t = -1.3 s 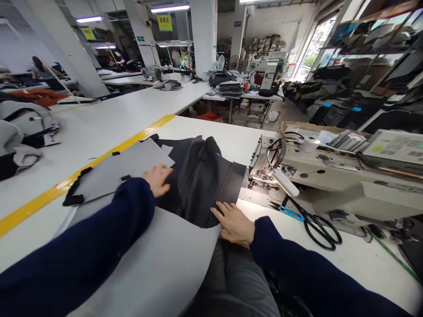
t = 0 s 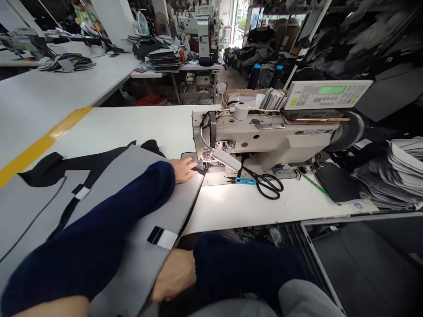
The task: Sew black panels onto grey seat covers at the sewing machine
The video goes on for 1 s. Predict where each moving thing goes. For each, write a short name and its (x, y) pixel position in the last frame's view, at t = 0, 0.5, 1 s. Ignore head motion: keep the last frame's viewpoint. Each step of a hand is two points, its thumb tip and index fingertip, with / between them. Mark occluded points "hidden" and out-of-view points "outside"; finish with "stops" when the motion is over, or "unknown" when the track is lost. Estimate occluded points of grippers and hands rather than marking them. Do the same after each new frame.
grey and black seat cover: (106, 211) (98, 216) (106, 207)
left hand: (195, 172)/(194, 168) (151, 155)/(152, 165) (191, 167)/(187, 169)
right hand: (150, 274)/(162, 276) (196, 205)/(191, 194) (180, 227)/(186, 224)

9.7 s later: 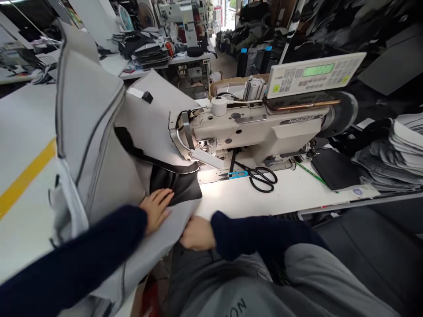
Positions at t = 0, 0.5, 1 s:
grey and black seat cover: (119, 172) (133, 175) (129, 174)
left hand: (171, 204)/(174, 196) (160, 180)/(163, 173) (184, 182)/(186, 179)

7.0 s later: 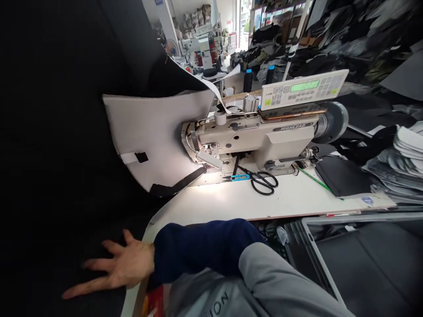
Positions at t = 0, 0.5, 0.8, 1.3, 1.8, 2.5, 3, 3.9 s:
grey and black seat cover: hidden (139, 148) (138, 148) (143, 149) (146, 163) (131, 169) (128, 167) (134, 170)

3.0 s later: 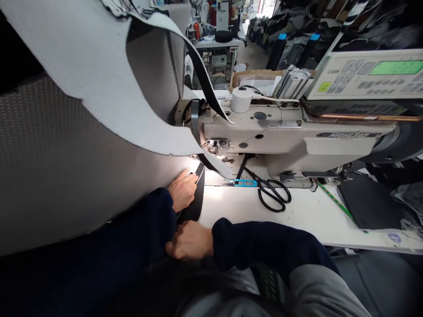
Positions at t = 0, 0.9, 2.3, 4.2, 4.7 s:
grey and black seat cover: (93, 154) (102, 159) (107, 149) (123, 137) (119, 142)
left hand: (191, 192)/(195, 189) (189, 198)/(194, 197) (189, 183)/(195, 182) unknown
right hand: (176, 250)/(176, 246) (183, 231)/(188, 221) (178, 217)/(186, 222) (207, 189)/(203, 191) unknown

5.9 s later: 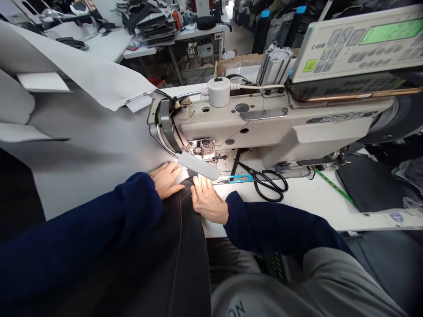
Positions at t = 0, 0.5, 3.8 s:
grey and black seat cover: (106, 167) (107, 175) (98, 182)
left hand: (182, 183)/(183, 174) (180, 183)/(185, 179) (193, 180)/(195, 175)
right hand: (195, 193)/(192, 185) (198, 193)/(194, 191) (192, 199)/(189, 194)

